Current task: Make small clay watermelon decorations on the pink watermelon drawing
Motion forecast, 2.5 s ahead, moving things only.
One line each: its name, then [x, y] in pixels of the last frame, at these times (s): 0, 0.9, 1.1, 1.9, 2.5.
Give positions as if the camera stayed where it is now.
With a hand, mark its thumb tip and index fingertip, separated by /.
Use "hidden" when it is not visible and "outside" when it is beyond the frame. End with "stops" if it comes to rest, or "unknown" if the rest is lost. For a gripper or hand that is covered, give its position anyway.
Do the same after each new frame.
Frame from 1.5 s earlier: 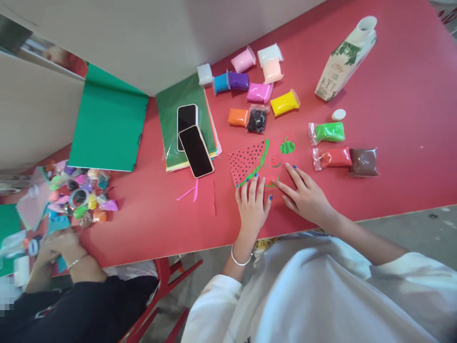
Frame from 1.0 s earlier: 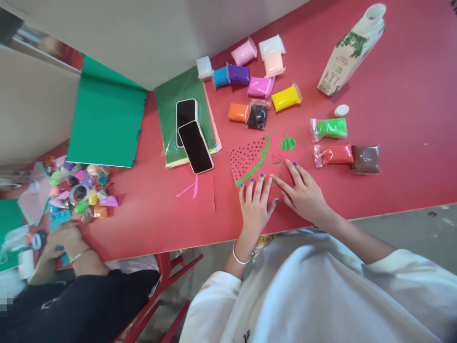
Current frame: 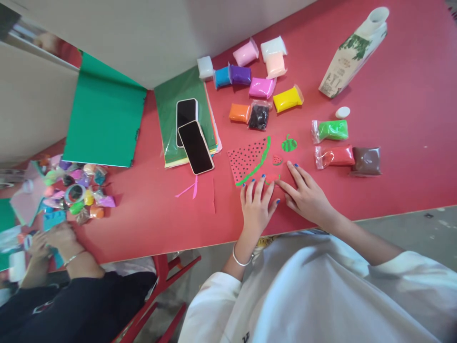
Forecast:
left hand: [275, 199]/[273, 183] [277, 199]/[275, 182] [278, 198]/[275, 181] [263, 191]/[266, 176] [274, 197]/[277, 182]

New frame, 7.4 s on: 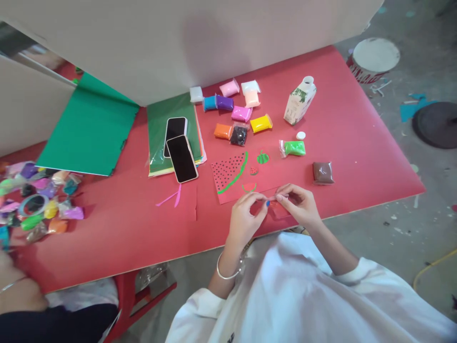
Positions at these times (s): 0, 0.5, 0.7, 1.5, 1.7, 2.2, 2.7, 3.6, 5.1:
red clay packet: [280, 208] [271, 209] [271, 214] [305, 166] stops
left hand: [265, 203]/[267, 202] [263, 209]/[265, 209] [264, 214]/[266, 212] [253, 196]/[253, 184] [254, 196]/[254, 184] [254, 196]/[254, 184] [256, 199]/[254, 184] [266, 211]/[269, 207] [252, 203]/[255, 205]
right hand: [276, 198]/[278, 200] [272, 208]/[270, 207] [272, 212]/[270, 212] [267, 201]/[262, 188] [267, 200]/[262, 187] [268, 200]/[262, 187] [268, 203]/[264, 197] [273, 210]/[270, 207] [312, 177]/[329, 156]

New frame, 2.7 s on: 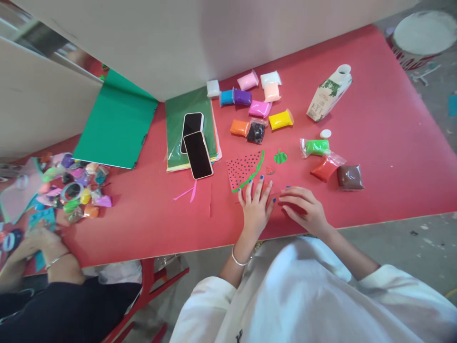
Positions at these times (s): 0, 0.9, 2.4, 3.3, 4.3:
brown clay packet: [350, 176] [350, 176] [350, 175] [290, 190] [341, 158]
black clay packet: [256, 132] [256, 132] [256, 132] [256, 132] [285, 155]
left hand: [272, 199]/[271, 183] [289, 218]/[294, 216] [273, 209]/[277, 211] [290, 198]/[286, 188] [273, 169]/[276, 139]
right hand: [286, 206]/[282, 198] [297, 217]/[296, 217] [336, 180]/[359, 157] [299, 198]/[300, 175] [329, 169]/[324, 172]

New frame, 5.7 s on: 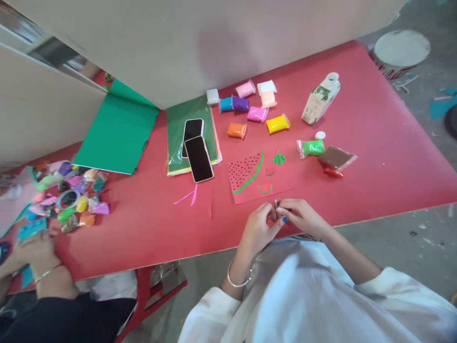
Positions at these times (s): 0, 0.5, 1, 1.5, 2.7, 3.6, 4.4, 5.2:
black clay packet: [275, 212] [282, 217] [283, 222] [301, 227] [289, 217] [285, 208] [284, 213] [280, 220]
left hand: [283, 217]/[276, 221] [279, 223]/[279, 230] [270, 224]/[271, 233] [282, 226]/[285, 221] [277, 220]/[281, 218] [254, 224]/[256, 219] [264, 233]/[273, 217] [269, 226]/[275, 218]
right hand: [277, 210]/[282, 220] [281, 221]/[288, 229] [286, 235]/[295, 228] [292, 222]/[288, 214] [286, 217]/[282, 210] [287, 211]/[282, 203] [284, 215]/[279, 206] [279, 222]/[273, 212]

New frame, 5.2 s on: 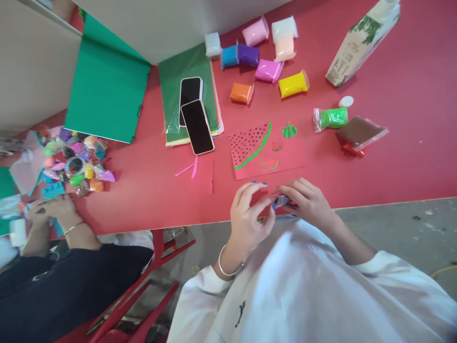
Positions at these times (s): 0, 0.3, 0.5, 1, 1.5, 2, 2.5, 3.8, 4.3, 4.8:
black clay packet: [282, 200] [281, 200] [281, 198] [281, 195] [286, 189] [290, 189] [291, 189] [299, 186] [299, 185] [299, 190]
left hand: [269, 204]/[277, 197] [274, 202]/[276, 200] [272, 201]/[275, 199] [270, 198]/[273, 195] [264, 198]/[266, 192] [260, 197]/[263, 196] [252, 191]/[260, 196] [263, 174]/[266, 170] [264, 170]/[267, 164] [268, 172]/[271, 167]
right hand: [280, 201]/[275, 191] [281, 203]/[274, 192] [281, 201]/[274, 191] [281, 197]/[275, 188] [285, 192]/[280, 182] [289, 191]/[284, 180] [289, 193]/[285, 181] [294, 190]/[293, 178] [294, 189]/[292, 177] [295, 192]/[292, 184]

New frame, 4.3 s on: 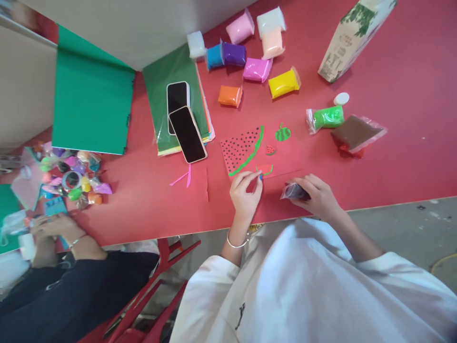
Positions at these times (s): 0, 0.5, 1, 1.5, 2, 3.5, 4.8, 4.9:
black clay packet: [296, 191] [296, 198] [292, 202] [298, 205] [297, 202] [297, 200] [294, 188] [294, 188]
left hand: [258, 178]/[261, 172] [263, 180]/[265, 175] [280, 181]/[281, 176] [282, 181]/[280, 180] [257, 174]/[257, 172] [258, 170]/[258, 168] [258, 175]/[259, 169] [261, 179]/[262, 173]
right hand: [291, 195]/[288, 184] [292, 199]/[288, 191] [290, 201]/[287, 197] [293, 205]/[293, 199] [293, 202]/[293, 197] [291, 201]/[291, 195] [289, 194]/[287, 180] [289, 194]/[287, 180]

